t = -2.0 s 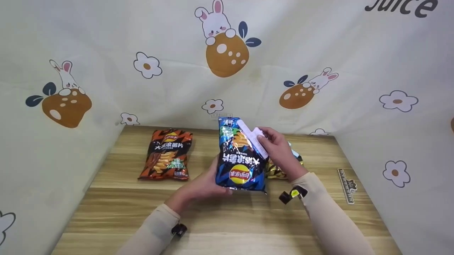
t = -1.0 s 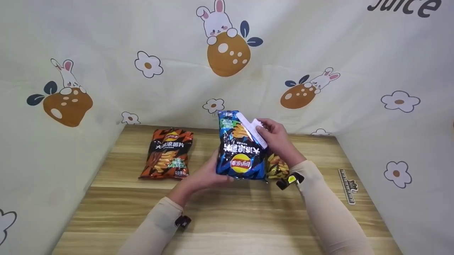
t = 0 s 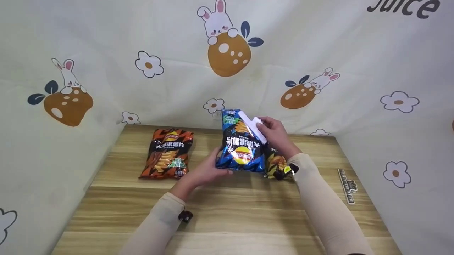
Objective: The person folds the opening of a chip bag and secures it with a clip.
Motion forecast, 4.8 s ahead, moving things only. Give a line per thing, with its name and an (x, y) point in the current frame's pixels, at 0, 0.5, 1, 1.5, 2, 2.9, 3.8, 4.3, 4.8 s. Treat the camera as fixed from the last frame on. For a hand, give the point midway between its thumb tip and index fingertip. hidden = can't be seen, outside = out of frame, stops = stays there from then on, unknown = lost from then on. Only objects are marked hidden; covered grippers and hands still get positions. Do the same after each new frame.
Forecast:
blue chip bag: (241, 142) (240, 144) (239, 147) (239, 152) (238, 154) stops
lilac bag clip: (253, 126) (252, 128) (249, 132) (246, 138) (244, 142) stops
left hand: (225, 160) (225, 160) (225, 164) (227, 168) (227, 170) (226, 171) (219, 164) (213, 172) (211, 175)
right hand: (253, 123) (251, 125) (249, 130) (245, 135) (245, 138) (247, 143) (254, 155) (263, 173) (263, 178)

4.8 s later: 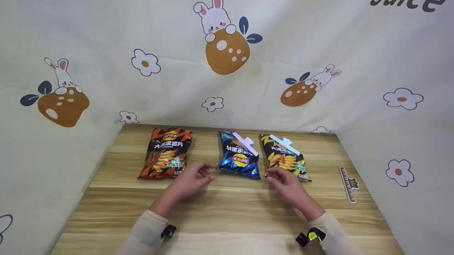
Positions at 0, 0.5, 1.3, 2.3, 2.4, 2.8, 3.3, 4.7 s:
orange and black chip bag: (167, 153) (167, 153) (168, 154) (168, 154) (168, 153) (169, 153) (172, 150) (210, 144)
left hand: (210, 175) (189, 157) (152, 146) (154, 149) (155, 149) (154, 146) (158, 143) (195, 138)
right hand: (264, 177) (263, 179) (260, 182) (261, 185) stops

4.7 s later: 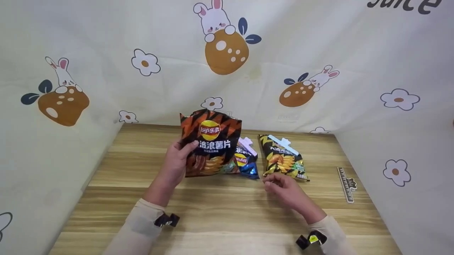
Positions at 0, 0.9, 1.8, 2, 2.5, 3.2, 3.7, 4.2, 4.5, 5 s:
orange and black chip bag: (209, 144) (238, 149) (245, 174) stops
left hand: (195, 138) (223, 143) (231, 165) (230, 166) (229, 168) (230, 170) (229, 167) (232, 156) (238, 157) (238, 155)
right hand: (262, 185) (266, 184) (269, 183) (268, 182) (263, 174) (257, 171) stops

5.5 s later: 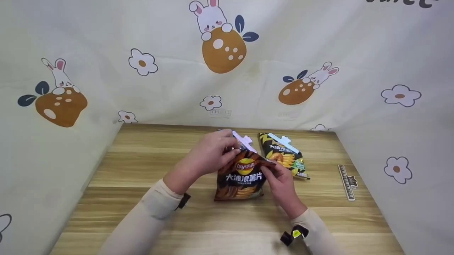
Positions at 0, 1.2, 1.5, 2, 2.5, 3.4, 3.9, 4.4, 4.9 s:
left hand: (237, 154) (244, 158) (245, 158) (245, 156) (243, 155) (244, 158) (245, 158) (242, 159) (239, 157)
right hand: (258, 167) (265, 165) (267, 165) (267, 165) (265, 166) (260, 171) (256, 166) (258, 169) (261, 171)

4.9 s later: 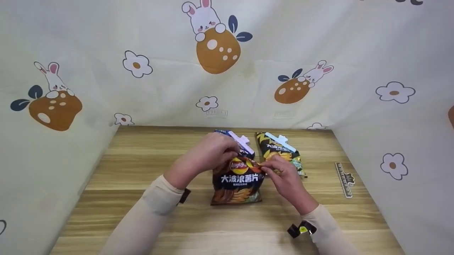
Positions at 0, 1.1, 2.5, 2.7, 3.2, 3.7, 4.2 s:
black crown-shaped clip: (344, 179) (344, 179) (344, 179) (343, 179) (342, 178) (340, 178) (336, 169)
right hand: (258, 171) (259, 169) (343, 185) (344, 184) (344, 182) (342, 180) (338, 166)

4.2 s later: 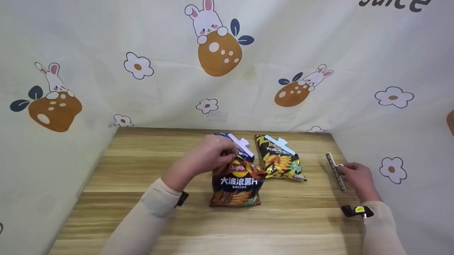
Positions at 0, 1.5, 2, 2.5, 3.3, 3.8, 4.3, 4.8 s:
black crown-shaped clip: (336, 172) (290, 162) (270, 167) (258, 170) stops
left hand: (232, 159) (232, 160) (232, 160) (233, 160) (233, 160) (229, 157) (226, 160) (229, 172)
right hand: (337, 169) (292, 161) (271, 168) (261, 171) (257, 168) stops

